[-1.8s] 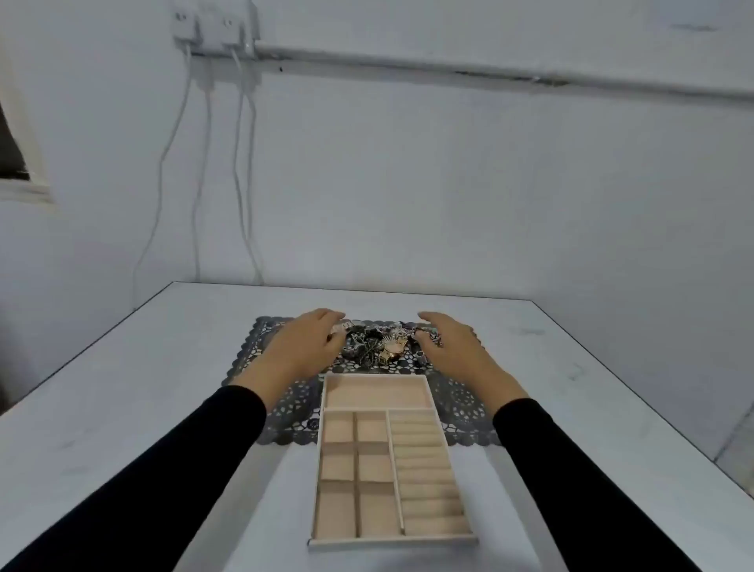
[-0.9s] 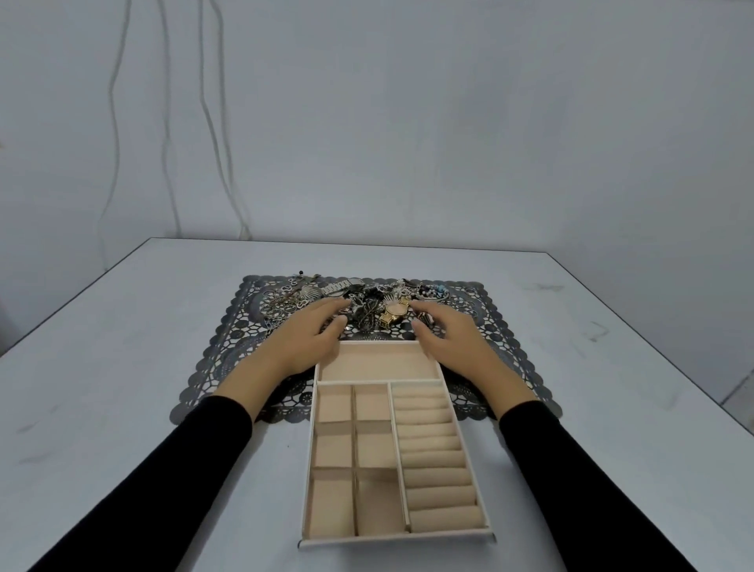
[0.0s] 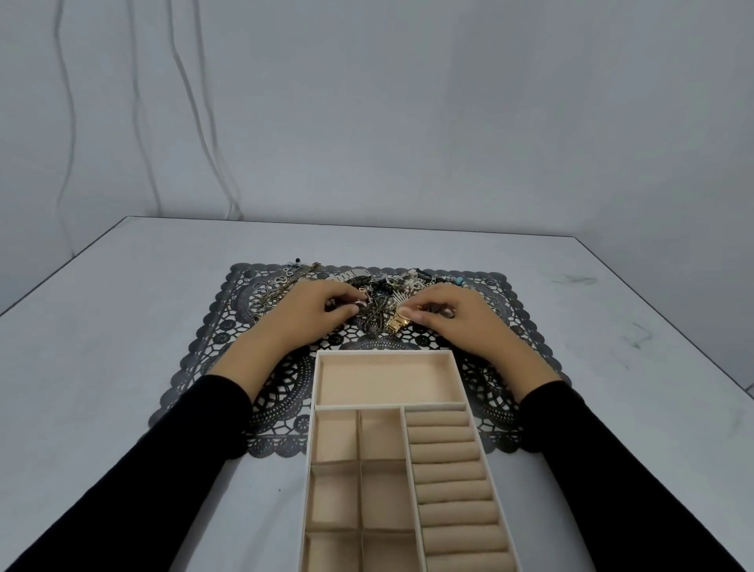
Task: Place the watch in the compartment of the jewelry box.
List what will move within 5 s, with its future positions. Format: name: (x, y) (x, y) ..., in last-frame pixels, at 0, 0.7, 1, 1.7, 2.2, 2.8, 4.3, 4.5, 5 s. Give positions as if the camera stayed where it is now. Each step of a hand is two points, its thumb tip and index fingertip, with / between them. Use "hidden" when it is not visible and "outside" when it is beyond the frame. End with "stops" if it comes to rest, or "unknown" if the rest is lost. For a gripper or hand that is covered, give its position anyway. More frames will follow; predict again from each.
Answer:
gold watch: (399, 317) (401, 320) (401, 317) (412, 318) (412, 313) (406, 307) (328, 379) stops
small round silver watch: (363, 307) (365, 289) (356, 292) (356, 288) (352, 285) (324, 284) (292, 317) stops
left hand: (356, 306)/(366, 294) (358, 289)/(368, 280) (349, 289)/(362, 284) (349, 294)/(361, 279) (348, 290)/(362, 270) (323, 291)/(330, 262) (294, 323)/(296, 291) stops
right hand: (407, 312)/(400, 304) (406, 321)/(397, 309) (407, 318)/(396, 309) (406, 330)/(395, 324) (404, 320)/(396, 313) (395, 305)/(393, 284) (337, 366)/(328, 347) (335, 372)/(328, 353) (330, 370)/(328, 355)

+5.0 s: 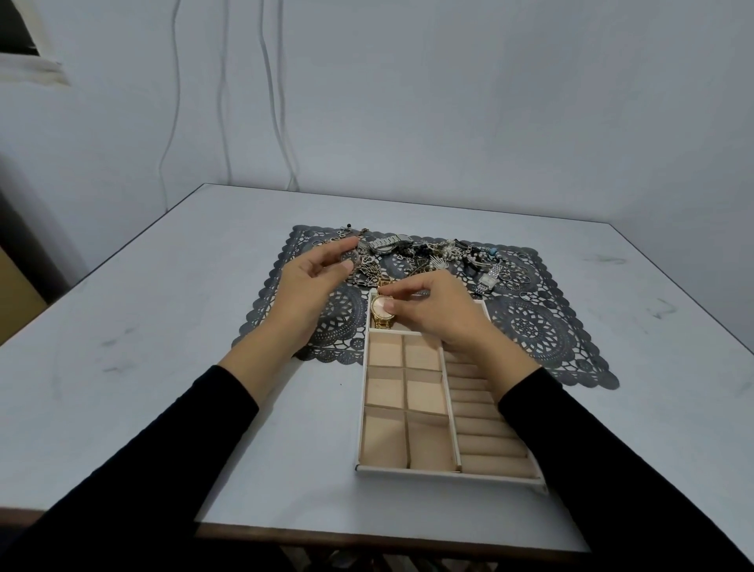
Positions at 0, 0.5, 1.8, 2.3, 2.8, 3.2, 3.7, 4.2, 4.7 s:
small round silver watch: (350, 257) (351, 260) (412, 282) (415, 279) (427, 313) (420, 318) (416, 318) (414, 315) (410, 316)
left hand: (352, 265)/(354, 238) (353, 267)/(354, 241) (409, 289)/(419, 261) (415, 292)/(421, 251) (424, 328)/(437, 285) (420, 313)/(430, 284) (417, 319)/(433, 291) (412, 317)/(428, 283) (414, 316)/(422, 287)
right hand: (380, 305)/(379, 293) (380, 305)/(378, 295) (499, 327)/(504, 303) stops

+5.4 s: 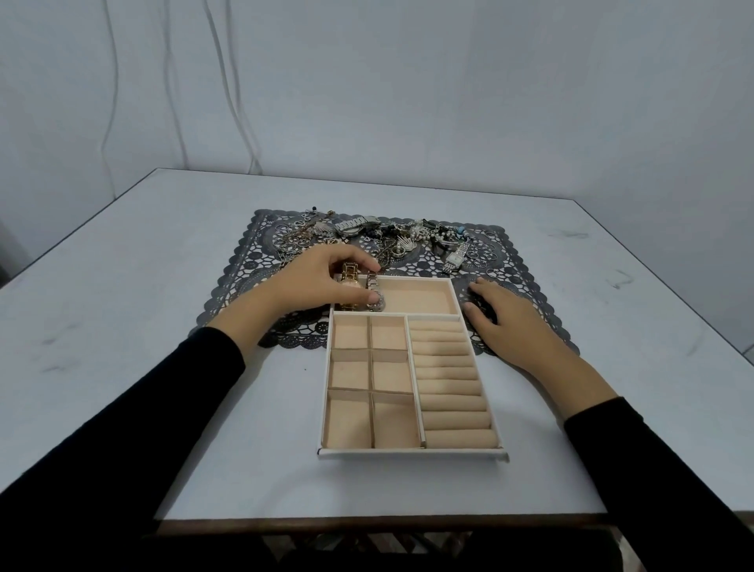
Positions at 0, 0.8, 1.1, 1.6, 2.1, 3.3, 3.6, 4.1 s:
rectangular silver watch: (455, 257) (455, 257) (455, 257) (455, 257) (455, 257) (436, 256) stops
large silver watch with white dial: (350, 224) (350, 224) (350, 224) (350, 224) (350, 224) (369, 238) (369, 233) (368, 231)
left hand: (381, 301)/(382, 270) (376, 291)/(381, 268) (366, 275)/(375, 276) (354, 251)/(367, 255) (343, 225)/(349, 219) (364, 243)/(372, 230) (363, 229)/(368, 227) (363, 219)/(374, 218)
right hand: (466, 304)/(470, 282) (468, 301)/(472, 279) (472, 290)/(475, 270) (461, 272)/(460, 251) (444, 266)/(440, 250) (437, 256)/(419, 254) (431, 260)/(423, 257) (428, 265)/(421, 265)

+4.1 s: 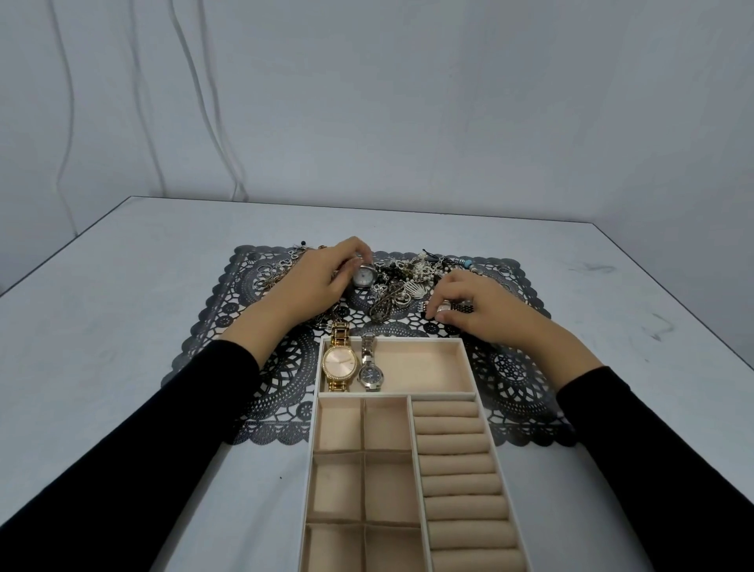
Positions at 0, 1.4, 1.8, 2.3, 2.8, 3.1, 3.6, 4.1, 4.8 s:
rectangular silver watch: (443, 309) (441, 299) (431, 332) (429, 332) (403, 364) (397, 369) (391, 375) stops
large silver watch with white dial: (363, 276) (322, 252) (298, 278) (293, 279) (293, 283) (294, 286) stops
left hand: (357, 262)/(370, 260) (318, 245)/(335, 243) (304, 276)/(315, 260) (297, 282)/(304, 254) (300, 287)/(306, 260) (300, 287)/(306, 261) (300, 289)/(306, 263) stops
right hand: (434, 317)/(425, 318) (429, 278)/(423, 268) (420, 303)/(415, 287) (421, 309)/(418, 285) (404, 339)/(393, 321) (399, 352)/(385, 335) (392, 358)/(383, 341) (390, 360)/(378, 347) (388, 359)/(384, 340)

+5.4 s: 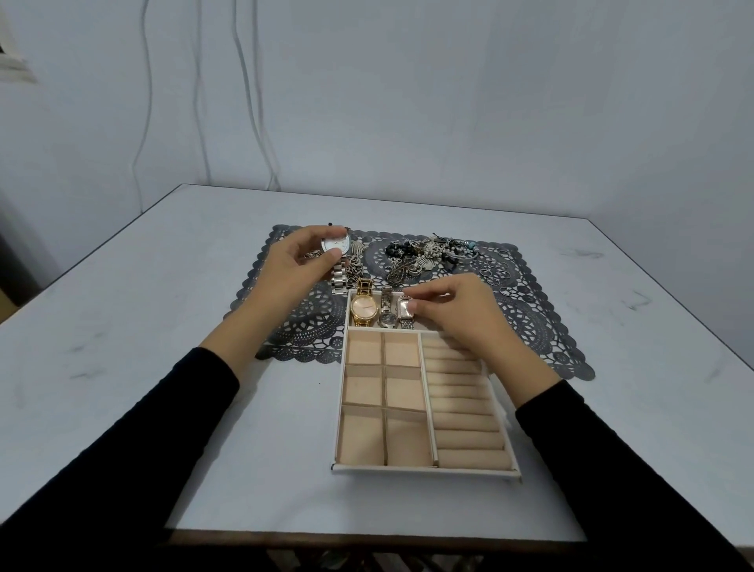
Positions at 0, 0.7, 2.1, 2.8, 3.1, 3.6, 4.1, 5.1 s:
large silver watch with white dial: (336, 244) (390, 251) (431, 299) (432, 308) stops
left hand: (338, 252)/(344, 231) (392, 260)/(399, 236) (431, 300)/(440, 285) (430, 308)/(447, 284) (430, 309)/(444, 283) (429, 312)/(439, 291) (429, 311)/(438, 289) (338, 254)/(346, 247)
right hand: (413, 304)/(408, 293) (501, 317)/(504, 294) (497, 324)/(500, 302) (497, 326)/(500, 304) (496, 325)/(500, 303) (498, 325)/(501, 303) (498, 325)/(501, 305) (478, 285)/(473, 270)

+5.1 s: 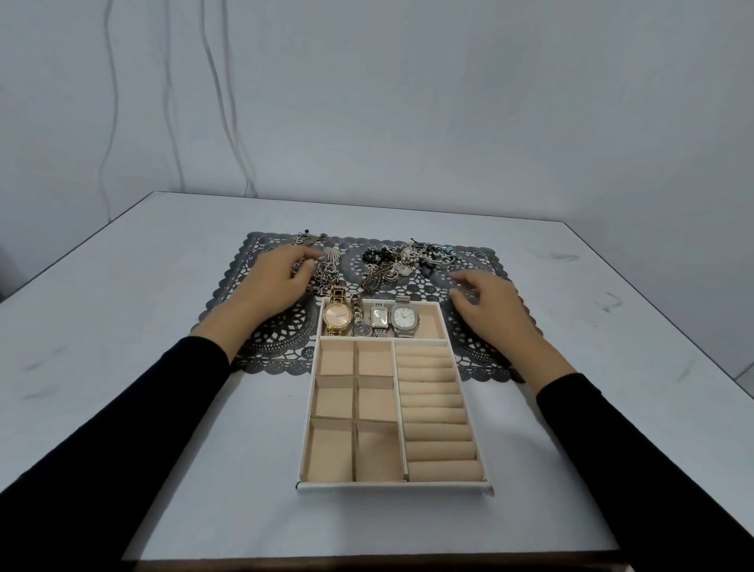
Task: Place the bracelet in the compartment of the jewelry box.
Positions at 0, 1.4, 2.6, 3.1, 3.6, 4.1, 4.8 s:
silver fan-shaped earring: (404, 269) (404, 269) (414, 269) (402, 291) (373, 347) (376, 362) (376, 366)
silver fan-shaped earring: (331, 255) (331, 255) (325, 257) (322, 264) (325, 266) (327, 268) (330, 273)
left hand: (312, 262)/(321, 254) (328, 252)/(335, 247) (318, 253)/(322, 245) (313, 264)/(316, 252) (316, 266)/(319, 253) (321, 267)/(324, 255) (324, 274)/(326, 261)
right hand: (454, 291)/(449, 276) (407, 273)/(403, 272) (428, 274)/(422, 271) (417, 294)/(411, 283) (383, 337)/(376, 333) (372, 347)/(363, 346) (382, 333)/(372, 329)

